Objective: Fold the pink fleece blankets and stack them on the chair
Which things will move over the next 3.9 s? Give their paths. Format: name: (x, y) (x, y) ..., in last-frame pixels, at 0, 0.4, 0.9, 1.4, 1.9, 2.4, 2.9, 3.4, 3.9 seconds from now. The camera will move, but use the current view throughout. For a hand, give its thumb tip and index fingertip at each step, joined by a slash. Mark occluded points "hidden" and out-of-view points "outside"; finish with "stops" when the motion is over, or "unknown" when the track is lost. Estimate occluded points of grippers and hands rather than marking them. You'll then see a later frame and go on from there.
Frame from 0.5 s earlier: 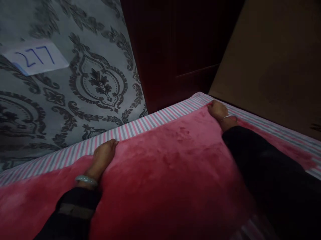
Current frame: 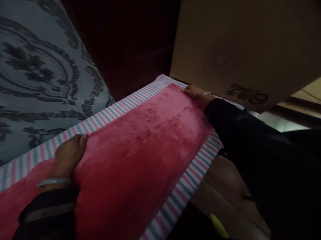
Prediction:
pink fleece blanket: (100, 193) (100, 189) (103, 182) (86, 197) (80, 202) (121, 166) (147, 152) (151, 144) (158, 148)
left hand: (86, 136)/(84, 142) (88, 137)/(85, 140) (91, 134)/(88, 134) (167, 195)/(171, 170) (143, 219)/(164, 193) (141, 106)/(138, 100) (164, 96)/(167, 88) (169, 74)/(170, 70) (167, 86)/(168, 82)
right hand: (182, 91)/(183, 93) (193, 98)/(194, 100) (210, 101)/(210, 108) (213, 106)/(214, 108) (212, 107)/(212, 109) (214, 108)/(212, 106) (214, 109)/(212, 104) (223, 91)/(219, 87) (214, 102)/(212, 100)

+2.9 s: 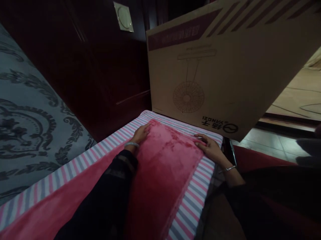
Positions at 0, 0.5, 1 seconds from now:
pink fleece blanket: (128, 207) (131, 196) (144, 195)
left hand: (148, 132)/(151, 123) (148, 114)/(150, 109) (151, 122)/(152, 117)
right hand: (195, 143)/(193, 136) (198, 125)/(195, 121) (197, 132)/(195, 130)

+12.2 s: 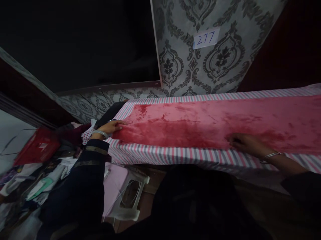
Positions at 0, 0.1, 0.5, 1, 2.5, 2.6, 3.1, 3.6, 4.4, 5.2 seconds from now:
pink fleece blanket: (221, 123) (222, 124) (224, 118) (229, 125) (224, 125) (223, 125) (215, 123) (211, 121) (208, 119) (209, 116)
left hand: (125, 129)/(124, 127) (125, 127)/(123, 126) (120, 122)/(121, 121) (123, 141)/(125, 136) (132, 143)/(131, 137) (131, 144)/(130, 137) (138, 141)/(134, 133) (134, 112)/(133, 115) (136, 104)/(133, 106) unknown
right hand: (230, 141)/(232, 144) (232, 138)/(233, 141) (240, 126)/(238, 125) (235, 143)/(232, 141) (207, 143)/(203, 142) (208, 143)/(203, 143) (177, 148)/(170, 139) (179, 151)/(170, 140) (178, 152)/(169, 139) (211, 138)/(204, 132)

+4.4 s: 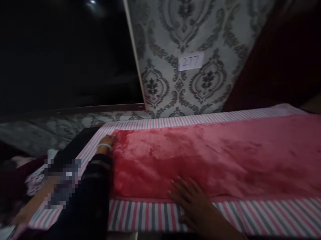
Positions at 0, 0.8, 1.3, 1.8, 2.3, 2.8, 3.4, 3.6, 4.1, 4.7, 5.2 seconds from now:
pink fleece blanket: (216, 159) (218, 157) (229, 157) (239, 156) (252, 161) (267, 162) outside outside outside (268, 178) (244, 167)
right hand: (181, 213)/(166, 193) (231, 197)/(217, 183) (300, 183)/(284, 171) (286, 174)/(277, 170) (302, 181)/(286, 177) (265, 175)/(250, 167) (281, 179)/(271, 163) (294, 174)/(290, 156) (278, 180)/(265, 161) (241, 189)/(230, 174) (238, 189)/(223, 178)

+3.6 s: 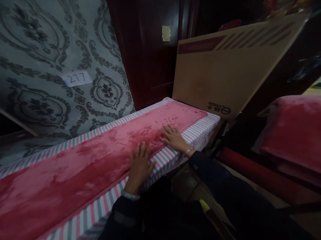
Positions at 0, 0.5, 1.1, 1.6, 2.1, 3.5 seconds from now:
pink fleece blanket: (119, 150) (119, 150) (122, 155) (124, 154) (132, 153) (123, 159)
left hand: (152, 162)/(150, 148) (158, 166)/(154, 154) (115, 184)/(116, 175) (114, 190)/(118, 182) (104, 208)/(98, 193) outside
right hand: (162, 141)/(160, 132) (155, 149)/(150, 141) (138, 168)/(132, 161) (135, 169)/(129, 167) (123, 195)/(115, 186) (95, 219)/(85, 211)

